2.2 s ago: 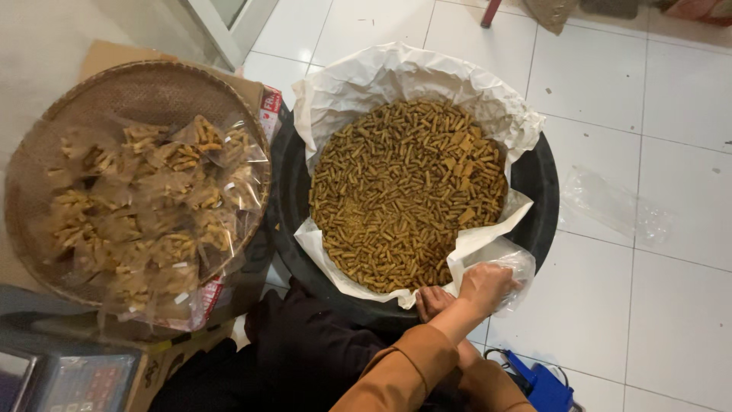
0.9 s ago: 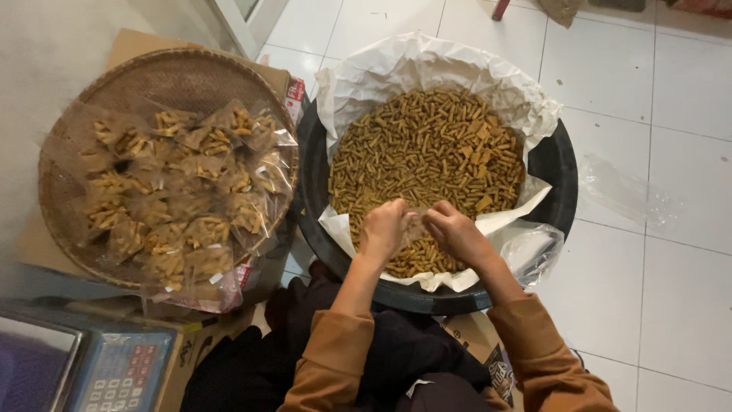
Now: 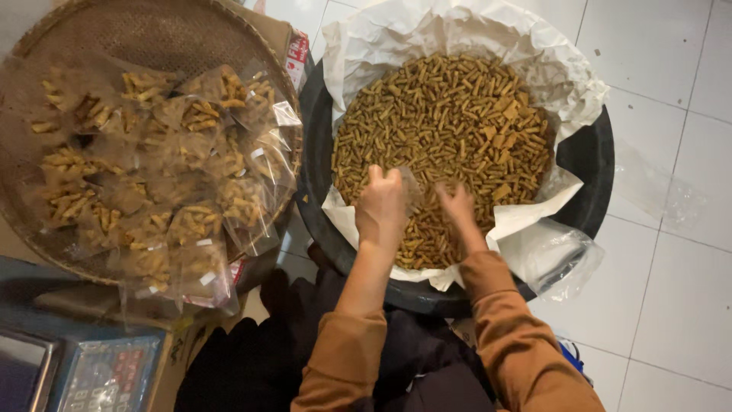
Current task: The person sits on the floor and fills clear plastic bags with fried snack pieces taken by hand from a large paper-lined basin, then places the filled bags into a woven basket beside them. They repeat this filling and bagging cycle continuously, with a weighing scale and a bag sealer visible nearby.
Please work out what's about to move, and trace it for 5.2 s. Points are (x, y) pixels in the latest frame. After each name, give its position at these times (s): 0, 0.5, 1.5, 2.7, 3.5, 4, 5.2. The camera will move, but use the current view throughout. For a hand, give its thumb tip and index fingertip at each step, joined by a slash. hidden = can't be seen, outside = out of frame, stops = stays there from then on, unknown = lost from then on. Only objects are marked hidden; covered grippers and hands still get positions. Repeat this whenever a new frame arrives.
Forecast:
small clear plastic bag: (406, 192) (411, 195) (405, 196) (399, 182) (401, 188) (413, 191) (377, 165)
handful of fried snack sticks: hidden hidden hidden hidden (436, 193) (419, 169) hidden
left hand: (390, 192)/(393, 187) (394, 192)/(395, 187) (390, 186)/(393, 186) (382, 174)/(385, 159) (383, 179)/(385, 170) (394, 176)/(399, 161) (361, 172)/(352, 145)
right hand: (433, 180)/(454, 165) (386, 232)/(391, 206) (442, 163)/(432, 162) (385, 234)/(387, 212) (455, 169)/(435, 169) (452, 162)/(436, 144) (372, 222)/(362, 210)

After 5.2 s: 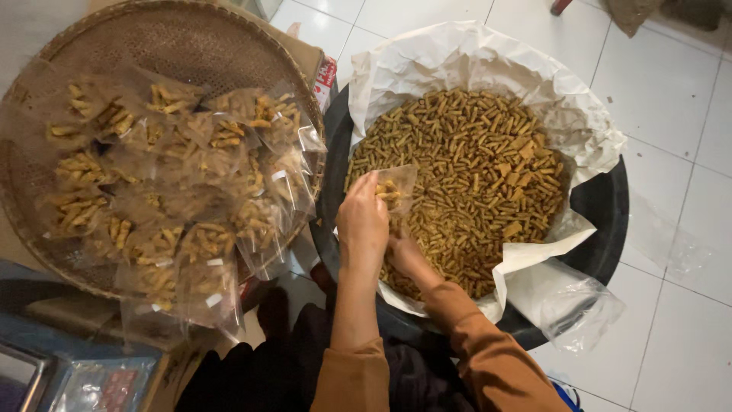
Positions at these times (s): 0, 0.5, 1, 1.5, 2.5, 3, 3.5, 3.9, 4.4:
small clear plastic bag: (395, 192) (430, 207) (435, 209) (411, 190) outside hidden hidden hidden hidden
left hand: (378, 198)/(372, 171) (416, 205)/(418, 181) (422, 204)/(427, 187) (395, 184)/(386, 159) outside (57, 160)/outside (560, 316)/(562, 312) (534, 309)/(528, 307) (551, 310)/(530, 303)
right hand: (380, 245)/(371, 233) (459, 207)/(466, 190) (449, 192)/(451, 185) (435, 242)/(436, 236) (396, 267)/(407, 239) (396, 264)/(406, 243) (431, 290)/(436, 280) (422, 301)/(426, 296) (423, 301)/(426, 296)

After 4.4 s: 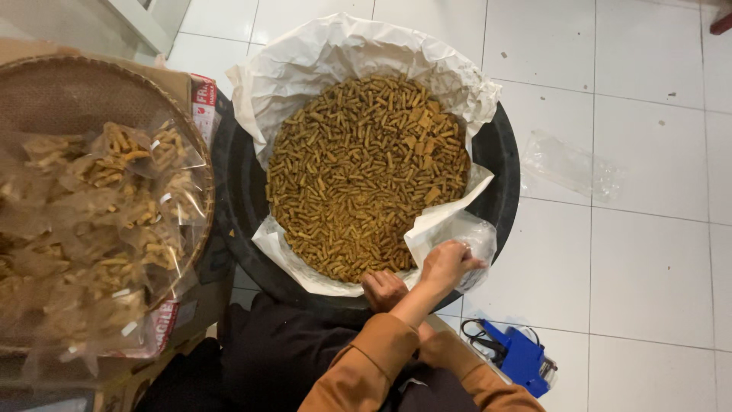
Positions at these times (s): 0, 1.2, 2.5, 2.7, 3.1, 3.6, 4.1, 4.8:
small clear plastic bag: (476, 252) (342, 220) (291, 184) (280, 187) (271, 191) (295, 184) (320, 192) (344, 198)
left hand: (482, 264)/(465, 263) (345, 227)/(332, 225) (277, 196)/(277, 179) (265, 200)/(262, 182) (256, 202)/(252, 184) (280, 190)/(276, 185) (309, 195)/(308, 199) (330, 194)/(330, 199)
right hand: (365, 286)/(366, 281) (351, 227)/(346, 215) (359, 177)/(385, 161) (291, 196)/(296, 199) (347, 254)/(345, 243) (326, 259)/(325, 240) (357, 210)/(356, 213) (368, 172)/(364, 161)

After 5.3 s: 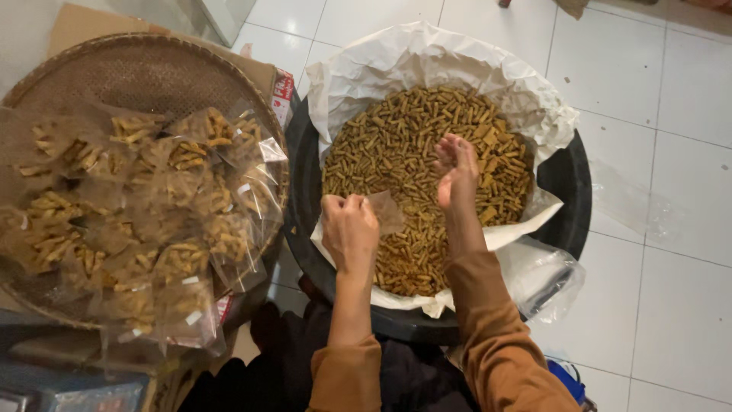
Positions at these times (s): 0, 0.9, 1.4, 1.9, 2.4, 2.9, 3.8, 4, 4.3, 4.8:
small clear plastic bag: (385, 213) (358, 199) (339, 196) (346, 187) (355, 188) (360, 192) (393, 189) (394, 189) (391, 189) (376, 192)
handful of fried snack sticks: hidden hidden hidden hidden hidden hidden (414, 167) (395, 173) hidden hidden
left hand: (364, 204)/(360, 204) (334, 201)/(330, 197) (315, 197)/(311, 192) (327, 194)/(317, 184) (333, 193)/(328, 188) (341, 201)/(343, 181) (379, 196)/(376, 164) (379, 195)/(373, 164) (377, 193)/(370, 163) (360, 192)/(364, 161)
right hand: (463, 142)/(454, 135) (403, 152)/(405, 141) (346, 225)/(346, 208) (392, 190)/(398, 174) (392, 221)/(406, 200) (383, 248)/(390, 241) (435, 156)/(427, 140) (430, 165)/(405, 148) (434, 178)/(411, 132) (372, 241)/(387, 213)

